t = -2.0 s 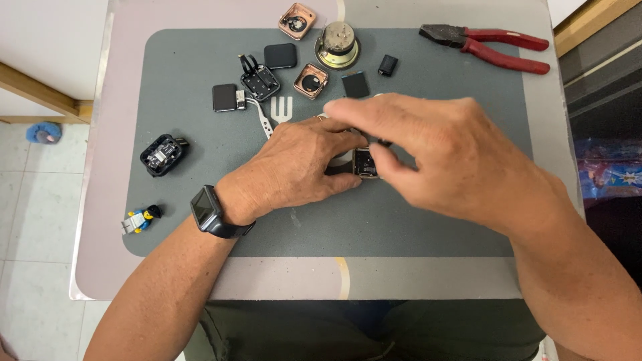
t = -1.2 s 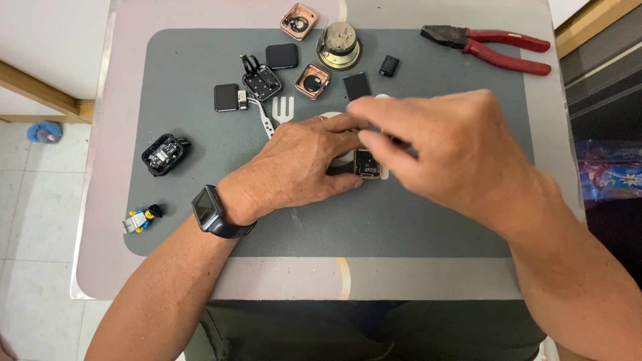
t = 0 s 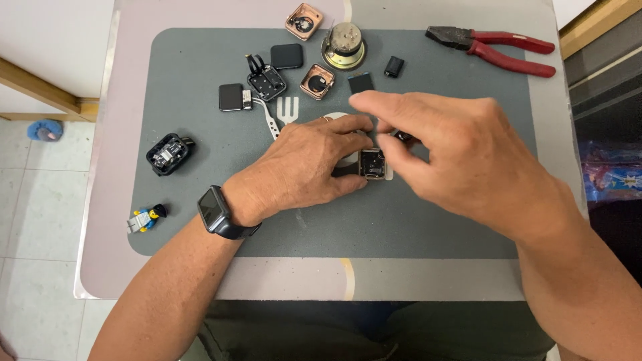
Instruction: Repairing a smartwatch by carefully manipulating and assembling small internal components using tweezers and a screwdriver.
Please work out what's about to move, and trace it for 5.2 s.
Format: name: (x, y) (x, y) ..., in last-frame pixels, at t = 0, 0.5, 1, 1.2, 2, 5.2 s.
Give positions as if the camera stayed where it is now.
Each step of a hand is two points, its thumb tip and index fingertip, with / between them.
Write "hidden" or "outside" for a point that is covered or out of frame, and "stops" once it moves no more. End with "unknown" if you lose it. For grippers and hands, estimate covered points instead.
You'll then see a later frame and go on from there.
gold open smartwatch case: (372, 163) (371, 165) (372, 164) (372, 164) (374, 166) (335, 230)
black precision screwdriver: (401, 136) (398, 139) (412, 128) (407, 130) (414, 120) hidden
left hand: (361, 181)/(371, 148) (361, 182)/(369, 150) (361, 182)/(373, 146) (361, 182)/(370, 149) (369, 164)/(370, 149) (325, 220)/(337, 200)
right hand: (393, 123)/(359, 103) (383, 140)/(355, 100) (393, 124)/(370, 91) (404, 136)/(363, 95) (412, 110)/(382, 72) unknown

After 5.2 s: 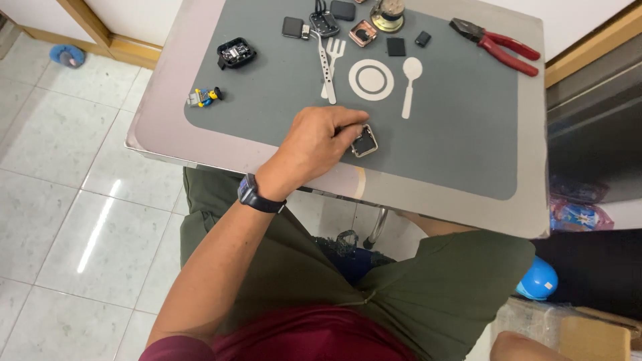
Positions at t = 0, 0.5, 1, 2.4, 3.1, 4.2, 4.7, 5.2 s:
gold open smartwatch case: (363, 141) (362, 157) (357, 157) (355, 147) stops
curved metal tweezers: (325, 67) (325, 67) (325, 67) (367, 108) (401, 111) (394, 136) (392, 126) (393, 125)
left hand: (359, 129)/(370, 116) (351, 172)/(371, 140) (356, 168)/(350, 146) (357, 159)/(350, 130) (363, 160)/(352, 134) (363, 154)/(346, 139) (364, 156)/(350, 135) (363, 160)/(351, 136)

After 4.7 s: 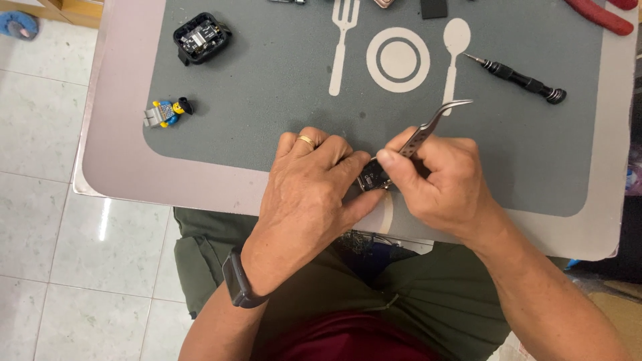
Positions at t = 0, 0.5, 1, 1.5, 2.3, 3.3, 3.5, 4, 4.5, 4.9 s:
curved metal tweezers: (421, 134) (424, 134) (432, 131) (424, 137) (425, 136) (421, 141) (419, 139) (416, 139) (411, 139) (407, 140)
left hand: (383, 185)/(364, 158) (382, 188)/(365, 159) (383, 187)/(365, 159) (384, 186)/(365, 160) (384, 187)/(365, 160) (385, 189)/(370, 160) (385, 186)/(368, 162) (384, 188)/(365, 165) (383, 188)/(365, 165) (383, 184)/(359, 171)
right hand: (386, 150)/(392, 161) (387, 148)/(392, 159) (389, 146)/(394, 156) (379, 154)/(385, 168) (378, 153)/(382, 167) (378, 149)/(382, 163) (375, 150)/(378, 162) (373, 150)/(378, 161) stops

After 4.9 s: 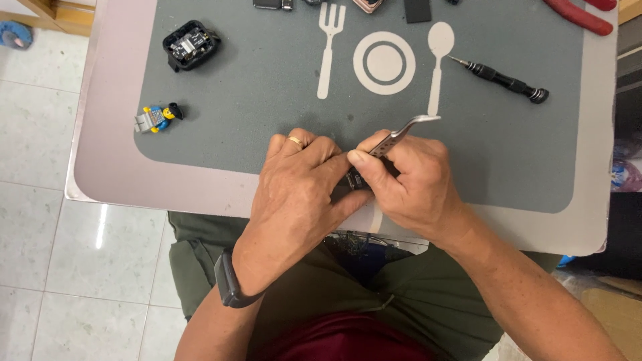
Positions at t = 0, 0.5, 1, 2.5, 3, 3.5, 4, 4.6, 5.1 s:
curved metal tweezers: (389, 140) (395, 134) (388, 146) (401, 135) (403, 141) (412, 132) (411, 131) (419, 130) (414, 130)
left hand: (371, 184)/(346, 172) (368, 183)/(357, 159) (368, 184)/(350, 168) (371, 188)/(357, 159) stops
right hand: (356, 152)/(363, 162) (362, 145)/(370, 154) (357, 151)/(363, 163) (367, 144)/(372, 152) (372, 146)/(374, 155) (376, 140)/(379, 153) (373, 145)/(377, 154) (380, 140)/(383, 148) (375, 139)/(378, 147)

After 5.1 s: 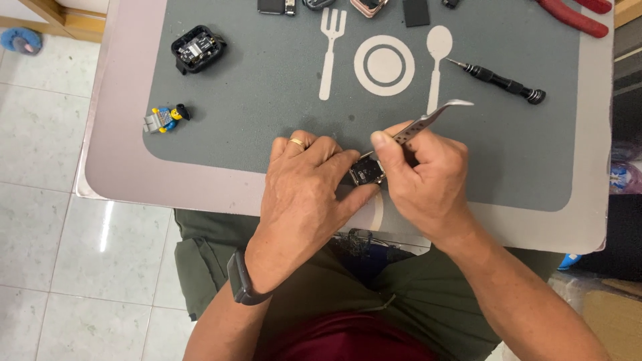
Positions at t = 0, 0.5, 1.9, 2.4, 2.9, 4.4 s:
gold open smartwatch case: (366, 170) (365, 171) (254, 38) stops
curved metal tweezers: (414, 128) (410, 132) (420, 127) (420, 127) (395, 118) (426, 132)
black open smartwatch body: (198, 49) (198, 49) hidden (201, 44) (221, 63) (362, 165)
left hand: (375, 186)/(356, 155) (374, 183)/(357, 153) (267, 48)/(240, 35) (205, 66)/(183, 24) (224, 85)/(216, 49) (352, 180)/(352, 143)
right hand: (377, 137)/(379, 145) (372, 142)/(375, 149) (405, 296)/(444, 297) (523, 218)/(527, 232) (407, 144)/(411, 138) (494, 263)/(520, 241)

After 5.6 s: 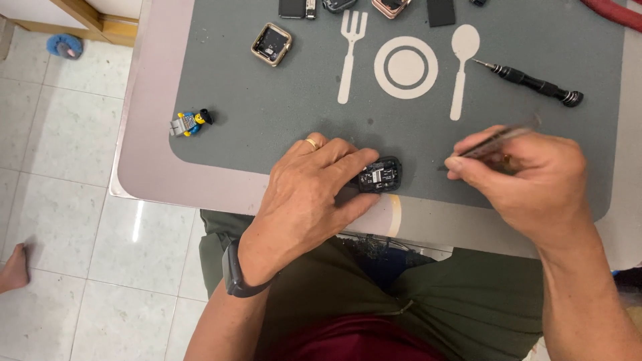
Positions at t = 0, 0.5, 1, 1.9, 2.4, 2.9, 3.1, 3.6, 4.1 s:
curved metal tweezers: (492, 143) (433, 144) (426, 145) (431, 154) (434, 154) (436, 148) (437, 144) (451, 135) (422, 153)
left hand: (377, 193)/(374, 155) (377, 187)/(372, 153) (374, 182)/(371, 158) stops
right hand: (445, 159)/(459, 155) (395, 153)/(398, 160) (389, 159)/(395, 164) (387, 157)/(392, 159) (392, 156)/(394, 159) (391, 158)/(393, 161) (391, 158)/(392, 163) (400, 152)/(399, 155) (382, 162)/(388, 168)

